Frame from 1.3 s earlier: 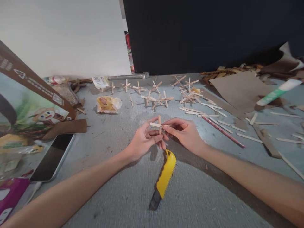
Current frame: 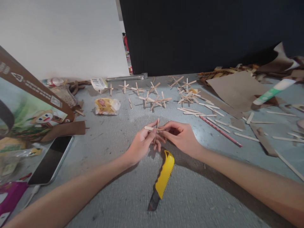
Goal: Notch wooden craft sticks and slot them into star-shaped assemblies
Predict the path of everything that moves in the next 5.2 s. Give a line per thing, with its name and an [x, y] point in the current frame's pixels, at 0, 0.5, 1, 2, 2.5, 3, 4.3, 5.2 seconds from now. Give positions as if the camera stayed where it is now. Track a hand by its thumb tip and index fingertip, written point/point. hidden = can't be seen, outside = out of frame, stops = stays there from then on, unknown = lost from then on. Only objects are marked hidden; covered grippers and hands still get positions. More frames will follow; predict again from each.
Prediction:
left hand: [159, 128]/[161, 122] [158, 127]/[160, 129] [158, 127]/[159, 132] [156, 128]/[156, 133] [157, 129]/[157, 132] [160, 134]/[156, 118] [157, 132]/[156, 121] [158, 132]/[159, 120]

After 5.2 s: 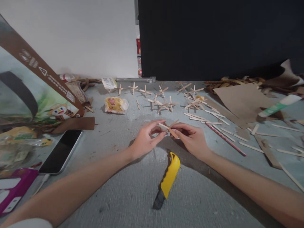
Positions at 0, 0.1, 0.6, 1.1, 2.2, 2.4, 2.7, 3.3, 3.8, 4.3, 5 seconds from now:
left hand: [167, 133]/[167, 122] [167, 132]/[167, 122] [165, 134]/[167, 126] [165, 136]/[167, 125] [167, 138]/[166, 130] [167, 138]/[166, 130] [167, 138]/[165, 129] [166, 137]/[164, 130] [166, 136]/[164, 129] [168, 139]/[166, 131] [163, 132]/[164, 133]
right hand: [171, 129]/[169, 130] [171, 129]/[169, 130] [169, 132]/[168, 133] [171, 133]/[169, 133] [173, 132]/[172, 135] [173, 133]/[171, 135] [173, 133]/[170, 135] [173, 133]/[170, 134] [173, 133]/[170, 134] [173, 130]/[174, 128] [164, 146]/[168, 131]

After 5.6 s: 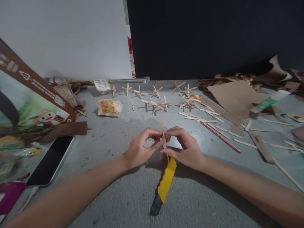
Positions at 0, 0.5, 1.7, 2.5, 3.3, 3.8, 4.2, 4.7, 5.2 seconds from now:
wooden stick star assembly: [163, 135] [164, 137] [164, 135] [156, 133] [160, 133] [160, 133] [161, 134] [160, 131] [161, 133]
left hand: [163, 143]/[162, 135] [164, 148]/[160, 139] [163, 147]/[168, 135] [155, 139]/[157, 136] [160, 132]/[149, 121] [159, 130]/[151, 124] [162, 134]/[153, 124] [158, 128]/[153, 123] [160, 130]/[155, 127]
right hand: [161, 151]/[165, 136] [162, 154]/[168, 139] [161, 150]/[164, 136] [164, 141]/[168, 136] [166, 137]/[165, 144] [167, 137]/[164, 144] [167, 136]/[165, 144] [167, 135]/[164, 142] [167, 136]/[165, 145]

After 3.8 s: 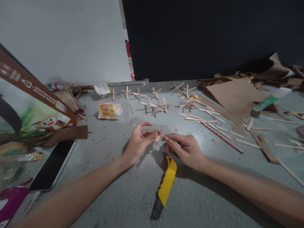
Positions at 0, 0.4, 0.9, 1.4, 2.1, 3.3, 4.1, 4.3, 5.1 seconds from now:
wooden stick star assembly: [159, 135] [160, 136] [159, 133] [160, 136] [162, 131] [162, 142] [162, 138] [162, 139] [161, 134]
left hand: [158, 132]/[151, 126] [161, 136]/[153, 126] [157, 130]/[152, 125] [159, 133]/[154, 129] [160, 136]/[155, 127] [159, 146]/[165, 136] [156, 154]/[167, 137] [156, 153]/[168, 137] [155, 131]/[155, 133]
right hand: [166, 139]/[163, 146] [166, 139]/[165, 146] [166, 137]/[164, 144] [166, 138]/[165, 147] [169, 137]/[163, 139] [165, 142]/[163, 151] [164, 142]/[163, 151] [163, 142]/[162, 150] [164, 137]/[161, 141]

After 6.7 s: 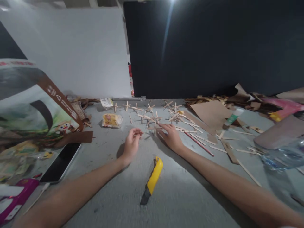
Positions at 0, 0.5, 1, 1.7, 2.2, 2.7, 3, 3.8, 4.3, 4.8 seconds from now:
left hand: [140, 133]/[140, 132] [176, 148]/[174, 141] [206, 166]/[204, 167] [135, 138]/[139, 138] [156, 142]/[157, 146] [158, 143]/[153, 144] [153, 137]/[148, 139] [157, 140]/[150, 141] [157, 140]/[151, 142] [160, 143]/[153, 145]

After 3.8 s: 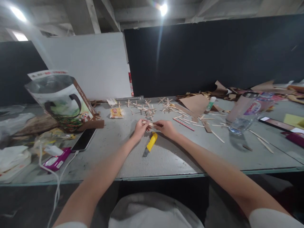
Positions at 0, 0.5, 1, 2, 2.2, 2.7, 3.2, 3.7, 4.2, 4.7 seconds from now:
yellow utility knife: [151, 144] [151, 144] [151, 144] [151, 144] [151, 144] [151, 144] [151, 144] [153, 144] [169, 120] [168, 120]
red pencil: [184, 124] [184, 124] [184, 124] [184, 124] [184, 124] [184, 124] [172, 129] [157, 134] [176, 119] [174, 112]
wooden craft stick: [152, 124] [152, 124] [153, 123] [154, 123] [153, 123] [149, 122] [143, 125] [144, 124] [154, 129] [156, 131]
short notched wooden stick: [132, 112] [132, 112] [132, 112] [133, 114] [141, 119] [149, 121] [143, 125] [144, 124] [154, 129] [156, 131]
left hand: [152, 119]/[147, 122] [152, 119]/[148, 122] [153, 120]/[149, 124] [138, 122]/[138, 119] [143, 120]/[144, 120] [146, 123]/[146, 125] [142, 124]/[144, 123] [145, 127]/[145, 122] [155, 133]/[155, 126] [159, 136]/[158, 131]
right hand: [154, 127]/[152, 126] [155, 126]/[152, 127] [155, 125]/[155, 128] [157, 123]/[157, 128] [158, 122]/[157, 127] [165, 122]/[164, 120] [174, 118]/[176, 118] [157, 144]/[153, 139] [171, 122]/[174, 122] [173, 112]/[170, 111]

